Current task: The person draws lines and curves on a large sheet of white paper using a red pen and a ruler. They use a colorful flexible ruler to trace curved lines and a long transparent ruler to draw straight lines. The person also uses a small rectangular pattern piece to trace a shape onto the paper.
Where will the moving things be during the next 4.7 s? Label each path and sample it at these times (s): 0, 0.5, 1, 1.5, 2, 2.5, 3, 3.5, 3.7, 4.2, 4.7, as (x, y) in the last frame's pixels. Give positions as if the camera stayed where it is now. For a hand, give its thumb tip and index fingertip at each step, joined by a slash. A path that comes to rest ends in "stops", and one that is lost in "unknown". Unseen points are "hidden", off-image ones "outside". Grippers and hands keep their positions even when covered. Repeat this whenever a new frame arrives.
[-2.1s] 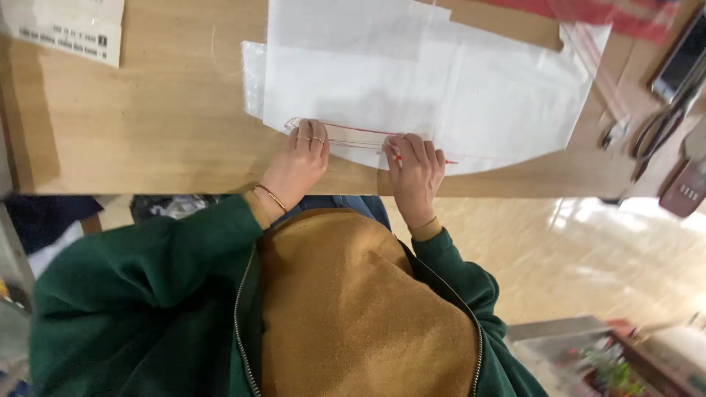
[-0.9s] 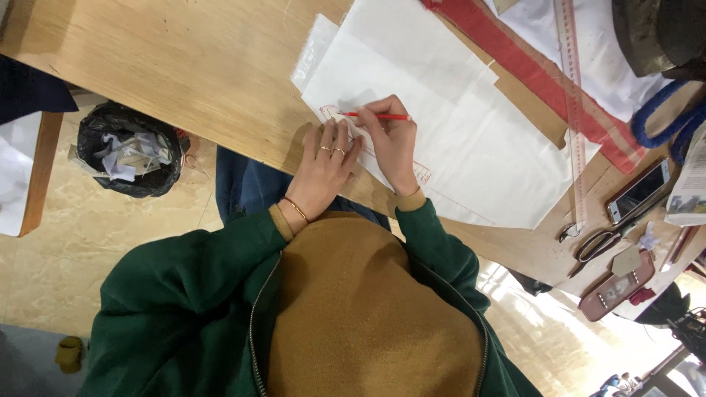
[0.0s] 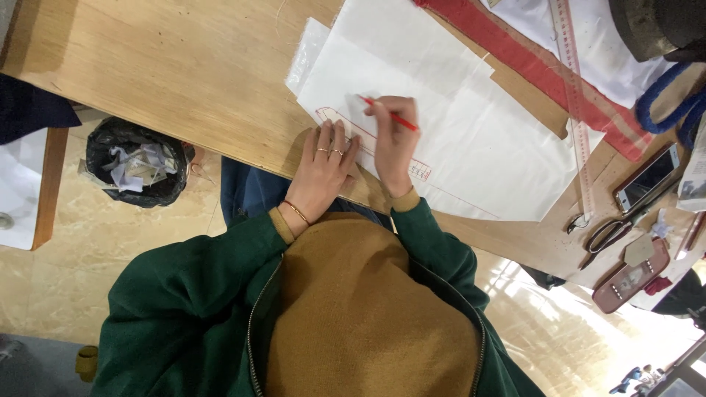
red pen: (388, 114) (446, 196) (441, 205) (440, 205) (588, 177) (581, 106) (591, 110) (551, 188) (504, 222) (484, 226) (522, 162)
long transparent ruler with red markings: (572, 83) (572, 83) (572, 83) (572, 83) (572, 83) (572, 83) (603, 114) (532, 131) (439, 171) (428, 196) (476, 110)
left hand: (352, 179)/(357, 138) (354, 183)/(374, 142) (359, 184)/(385, 148) (358, 186)/(386, 149) (361, 186)/(389, 150) (367, 185)/(364, 141) (365, 176)/(362, 142) (366, 174)/(366, 139) (369, 163)/(352, 126) (312, 143)/(281, 112) (368, 188)/(369, 142)
right hand: (377, 100)/(375, 106) (438, 197)/(434, 180) (432, 208)/(429, 191) (428, 209)/(425, 191) (582, 182)/(583, 163) (578, 111)/(591, 84) (583, 114)/(584, 99) (529, 169)/(522, 156) (476, 219)/(471, 205) (457, 232)/(452, 217) (494, 148)/(494, 131)

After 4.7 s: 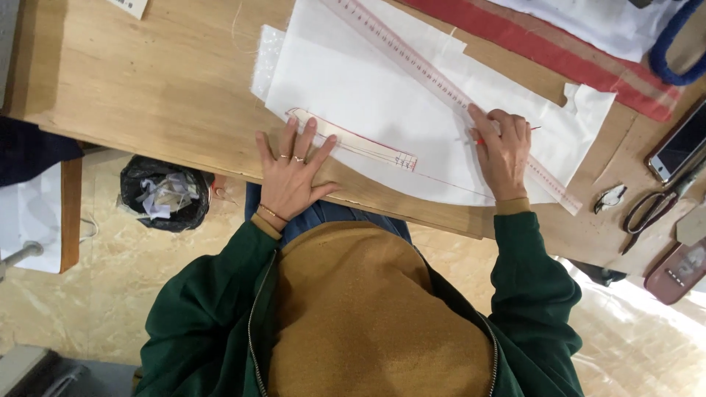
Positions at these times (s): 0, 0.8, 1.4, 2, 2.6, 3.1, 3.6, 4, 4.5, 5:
red pen: (506, 136) (472, 162) (427, 188) (427, 189) (426, 189) (427, 189) (428, 189) (431, 189) (437, 190) (497, 106)
long transparent ruler with red markings: (440, 87) (444, 85) (444, 85) (444, 85) (444, 85) (444, 85) (444, 85) (444, 85) (444, 85) (461, 97)
left hand: (345, 184)/(337, 136) (347, 183)/(337, 133) (348, 183)/(338, 133) (348, 183)/(337, 134) (347, 183)/(337, 134) (347, 181)/(337, 134) (349, 182)/(341, 135) (350, 181)/(345, 136) (354, 172)/(349, 138) (340, 159)/(341, 141)
right hand: (474, 126)/(470, 107) (443, 150)/(446, 133) (390, 186)/(392, 165) (392, 185)/(393, 167) (394, 186)/(393, 167) (394, 185)/(393, 167) (395, 184)/(395, 166) (397, 186)/(397, 167) (403, 189)/(401, 169) (474, 99)/(473, 83)

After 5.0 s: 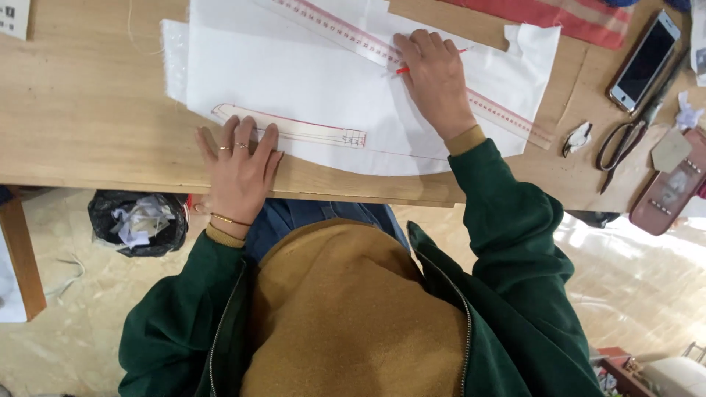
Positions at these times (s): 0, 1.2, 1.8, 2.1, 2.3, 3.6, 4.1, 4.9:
red pen: (431, 61) (372, 155) (368, 157) (367, 156) (366, 157) (369, 159) (370, 160) (376, 163)
left hand: (277, 149)/(273, 129) (284, 163)/(280, 127) stops
right hand: (407, 58)/(400, 40) (358, 141)/(358, 148) (355, 140)/(355, 152) (354, 142)/(356, 153) (354, 142)/(354, 153) (356, 142)/(354, 153) (356, 143)/(355, 153) (362, 144)/(357, 151)

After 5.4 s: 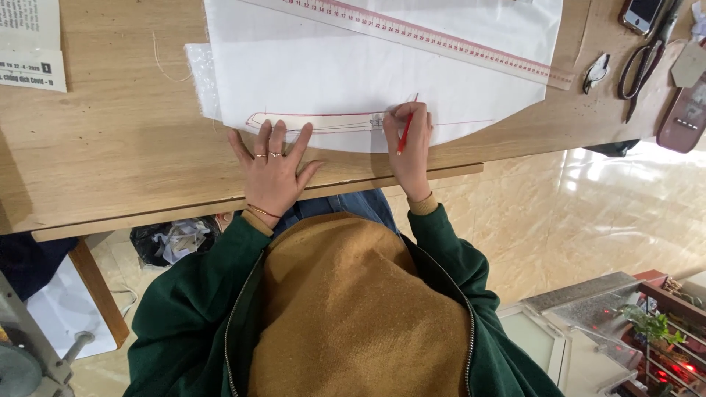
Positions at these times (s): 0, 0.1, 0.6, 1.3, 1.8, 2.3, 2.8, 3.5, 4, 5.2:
red pen: (408, 124) (407, 123) (479, 142) (484, 144) (500, 116) (450, 104) (442, 122) stops
curved cardboard pattern piece, cream and colorful: (319, 122) (318, 123) (394, 128) (418, 129) (428, 123) (410, 116) stops
left hand: (321, 157)/(312, 125) (321, 156)/(311, 124) (372, 140)/(386, 115) (416, 129)/(420, 97) (390, 133)/(383, 131) (364, 122)/(355, 132) (356, 121)/(351, 130) (362, 124)/(353, 133) (358, 125)/(351, 133) (356, 125)/(363, 116)
right hand: (390, 116)/(398, 117) (388, 115)/(399, 116) (473, 140)/(468, 138) (447, 147)/(475, 140) (461, 125)/(489, 119) (429, 111)/(444, 105) (413, 123)/(430, 121) (410, 125)/(428, 121) (409, 125)/(426, 121) (410, 125)/(423, 123)

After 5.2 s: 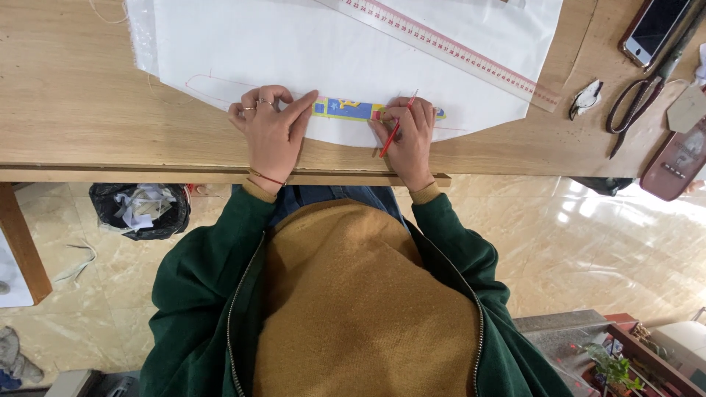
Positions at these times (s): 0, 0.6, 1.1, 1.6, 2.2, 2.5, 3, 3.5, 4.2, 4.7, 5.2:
red pen: (399, 122) (390, 138) (382, 142) (382, 144) (383, 142) (383, 142) (383, 143) (384, 142) (417, 149) (414, 146) (409, 109)
left hand: (308, 107)/(316, 98) (311, 107)/(313, 96) (310, 105)/(313, 94) (310, 107)/(316, 95) (311, 128)/(319, 125) (311, 129)/(320, 127) (340, 138)/(345, 112) (352, 148)/(350, 110) (349, 144)/(349, 112) (379, 157)/(371, 114) (386, 160)/(383, 115)
right hand: (371, 118)/(384, 118) (361, 131)/(371, 128) (357, 137)/(368, 136) (357, 139)/(367, 137) (360, 135)/(368, 135) (362, 135)/(368, 135) (361, 136)/(368, 135) (363, 134)/(370, 133) (399, 137)/(401, 139) (396, 136)/(399, 138) (391, 103)/(393, 105)

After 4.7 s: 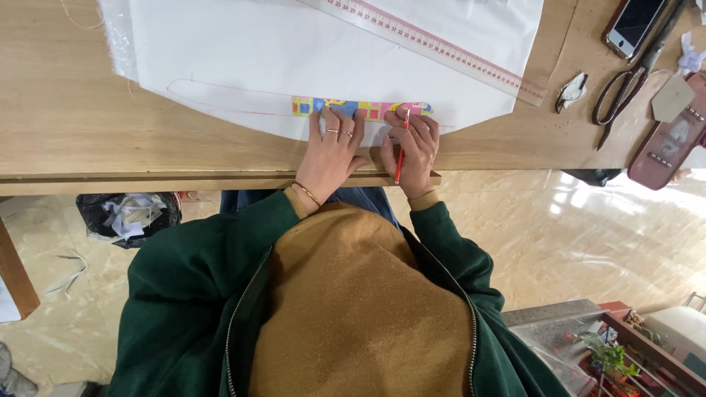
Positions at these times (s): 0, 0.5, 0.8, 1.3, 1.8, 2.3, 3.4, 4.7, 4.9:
red pen: (403, 146) (395, 108) (361, 96) (381, 98) (420, 101) (445, 104) (454, 102) (460, 106) (460, 105)
left hand: (368, 157)/(358, 114) (375, 160)/(371, 115) (374, 162)/(365, 120) (372, 160)/(369, 116) (378, 158)/(377, 117) (395, 155)/(405, 112) (399, 149)/(418, 104) (396, 150)/(405, 117) (395, 149)/(408, 115)
right hand: (384, 136)/(387, 138) (377, 103)/(378, 105) (342, 91)/(343, 98) (358, 98)/(364, 105) (396, 100)/(399, 110) (426, 101)/(426, 109) (437, 96)/(435, 103) (437, 101)/(438, 109) (437, 101)/(438, 109)

